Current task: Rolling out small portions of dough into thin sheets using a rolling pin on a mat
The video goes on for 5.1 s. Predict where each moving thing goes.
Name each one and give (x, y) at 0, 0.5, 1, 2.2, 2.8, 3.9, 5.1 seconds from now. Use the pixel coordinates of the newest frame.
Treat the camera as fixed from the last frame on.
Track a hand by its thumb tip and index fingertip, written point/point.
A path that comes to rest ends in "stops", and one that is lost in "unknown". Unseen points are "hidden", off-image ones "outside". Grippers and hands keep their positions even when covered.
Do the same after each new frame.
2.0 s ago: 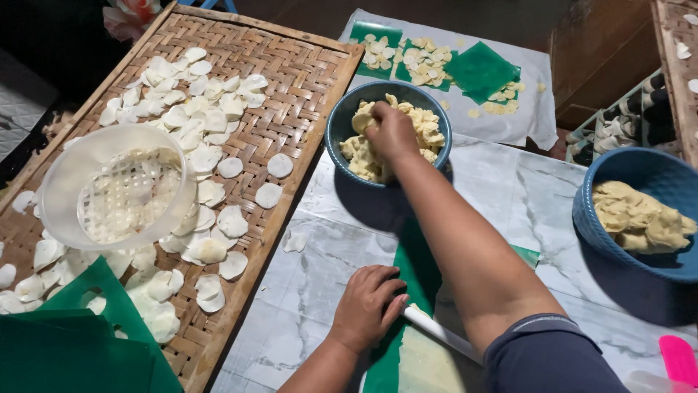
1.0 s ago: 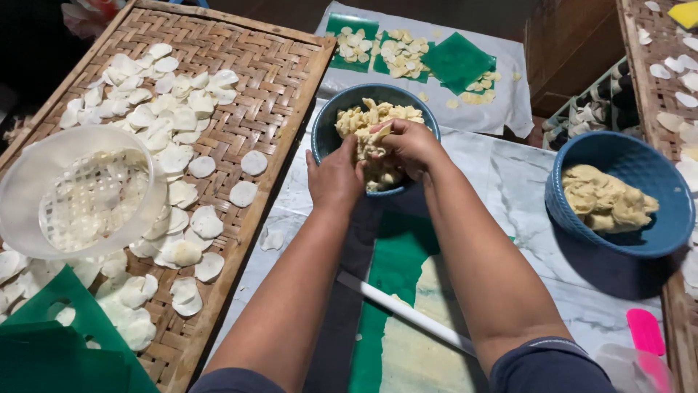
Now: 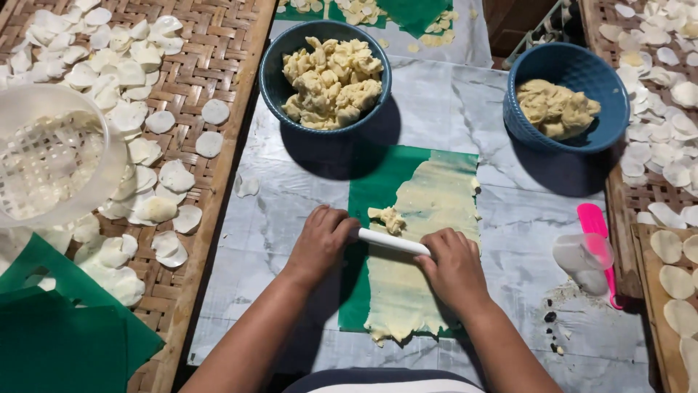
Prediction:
white rolling pin: (393, 241) (401, 224) (392, 238) (414, 242) (410, 229) (424, 242) (421, 199)
green plastic rolling mat: (410, 238) (410, 238) (410, 238) (410, 238) (410, 238) (430, 254) (422, 253)
thin rolled dough sheet: (421, 247) (422, 240) (421, 241) (428, 233) (434, 236) (450, 269) (429, 268)
small dough lump: (387, 218) (384, 215) (397, 207) (397, 207) (397, 207) (397, 207) hidden
left hand: (356, 229)/(359, 220) (362, 220)/(354, 189) (358, 248)/(351, 211) (384, 226)/(378, 195) (382, 242)/(374, 203) (403, 302)/(399, 262) (392, 202)/(394, 170)
right hand: (416, 261)/(421, 245) (411, 238)/(422, 209) (412, 271)/(426, 232) (427, 247)/(444, 218) (423, 220)/(439, 187) (397, 240)/(418, 207) (440, 180)/(463, 157)

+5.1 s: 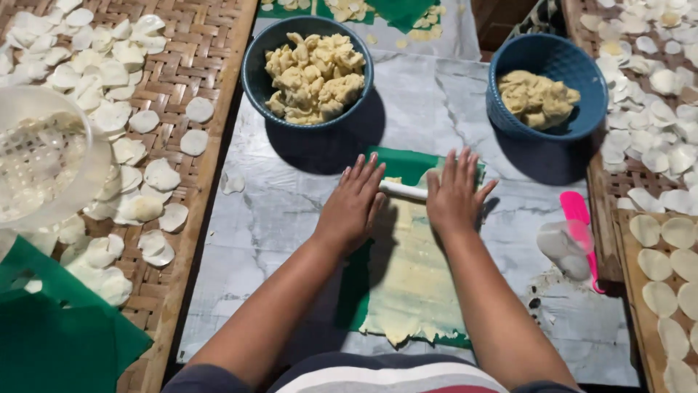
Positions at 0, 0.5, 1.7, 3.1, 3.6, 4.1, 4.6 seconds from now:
white rolling pin: (410, 192) (416, 192) (421, 237) (411, 207) (414, 177) (409, 163) (406, 157)
left hand: (383, 196)/(384, 164) (401, 165)/(390, 138) (384, 231)/(386, 199) (380, 200)/(388, 188) (401, 144)/(391, 123) (393, 178)/(400, 153) (378, 168)/(377, 159)
right hand: (431, 174)/(452, 152) (429, 172)/(447, 151) (430, 251)/(422, 229) (421, 221)/(423, 201) (417, 157)/(429, 138) (444, 119)/(446, 118) (298, 114)/(298, 87)

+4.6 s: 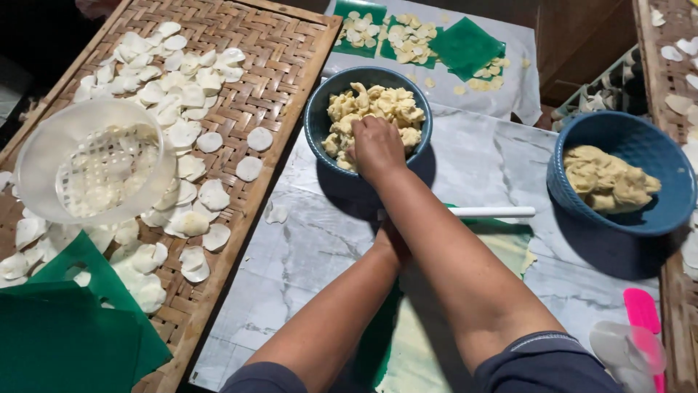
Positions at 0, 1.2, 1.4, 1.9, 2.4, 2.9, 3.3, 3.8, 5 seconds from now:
white rolling pin: (458, 213) (383, 240) (382, 236) (389, 231) (411, 231) (454, 230) (454, 227) (456, 244) (454, 233)
thin rolled dough sheet: (442, 327) (442, 327) (442, 327) (442, 327) (442, 327) (456, 310) (456, 316) stops
small pinch of dough: hidden (370, 117) (398, 91) (451, 234) (449, 222) (449, 222) (449, 222) (449, 222) (451, 204)
left hand: (426, 220)/(426, 210) (362, 249)/(369, 232) (359, 252)/(362, 231) (361, 247)/(368, 228) (382, 240)/(391, 225) (445, 210)/(437, 180) (451, 194)/(438, 163) (436, 243)/(432, 211) (439, 240)/(436, 210)
right hand: (351, 153)/(355, 128) (371, 122)/(376, 109) (403, 96)/(400, 83) (449, 241)/(456, 232) (516, 232)/(509, 231) (475, 217)/(486, 196) (473, 199)/(497, 177) (469, 260)/(494, 232) (454, 214)/(455, 202)

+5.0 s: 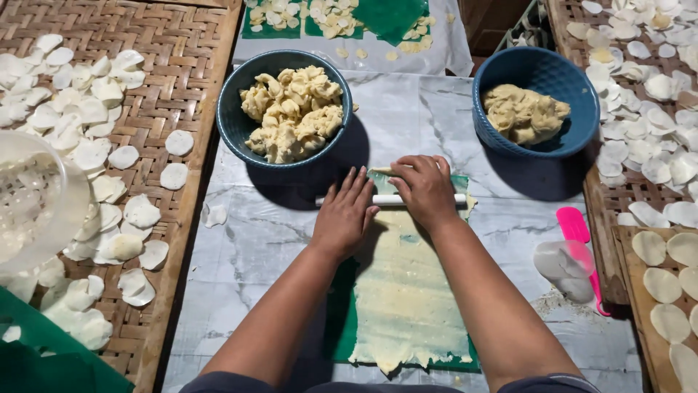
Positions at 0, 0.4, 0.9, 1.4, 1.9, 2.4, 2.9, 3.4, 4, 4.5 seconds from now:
white rolling pin: (392, 200) (394, 206) (398, 181) (393, 190) (386, 197) (384, 223) (390, 191) (386, 215) (393, 182) (392, 168)
thin rolled dough sheet: (410, 277) (411, 274) (412, 269) (409, 267) (406, 269) (408, 268) (404, 264) (406, 262) (403, 265) (406, 259)
small pinch of dough: (385, 171) (392, 167) (392, 167) (392, 167) (392, 167) (392, 167) (392, 167) (392, 167) (392, 167) (396, 158)
left hand: (378, 209)/(371, 180) (369, 210)/(367, 198) (384, 166)/(378, 147) (380, 186)/(375, 156) (353, 205)/(356, 172) (374, 230)/(365, 196) (383, 157)/(369, 131) (370, 230)/(367, 199) (391, 146)/(378, 126) (388, 137)/(385, 108)
right hand: (390, 181)/(389, 169) (408, 214)/(410, 199) (408, 174)/(413, 153) (402, 195)/(419, 164) (409, 210)/(408, 192) (403, 235)/(416, 203) (402, 162)/(418, 138) (410, 215)/(426, 184) (401, 142)/(420, 121) (403, 164)/(402, 148)

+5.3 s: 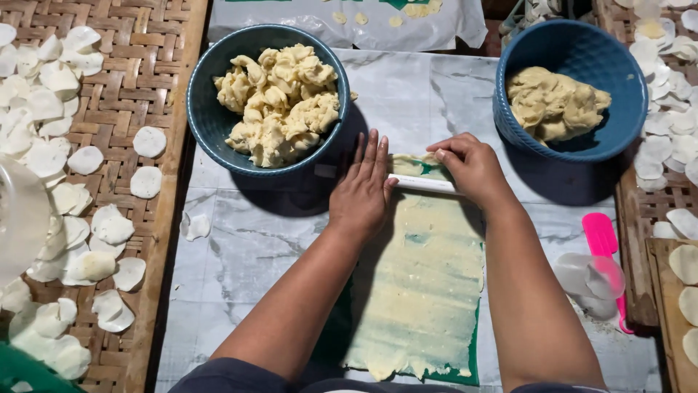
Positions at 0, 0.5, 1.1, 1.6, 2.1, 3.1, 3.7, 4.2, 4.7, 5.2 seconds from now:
white rolling pin: (398, 180) (403, 182) (410, 170) (410, 181) (392, 157) (423, 295) (408, 306) (397, 318) (360, 298) (373, 226)
thin rolled dough sheet: (417, 273) (417, 273) (420, 268) (423, 275) (415, 269) (415, 269) (415, 269) (415, 269) (415, 269) (425, 249)
small pinch of dough: (414, 160) (413, 161) (413, 161) (413, 161) (413, 161) (413, 161) (400, 144) (412, 189) (373, 248) (370, 223)
left hand: (397, 179)/(385, 139) (393, 179)/(383, 140) (401, 158)/(390, 124) (406, 171)/(393, 135) (393, 249)/(393, 205) (392, 290)/(388, 254) (368, 297)/(377, 287) (349, 316)/(356, 301) (317, 308)/(318, 292) (340, 213)/(325, 186)
right hand: (437, 157)/(431, 149) (442, 202)/(449, 181) (441, 186)/(457, 151) (435, 202)/(463, 163) (434, 168)/(437, 153) (461, 314)/(460, 291) (413, 145)/(415, 138) (417, 182)/(416, 172) (413, 262)/(416, 258) (403, 199)/(415, 170)

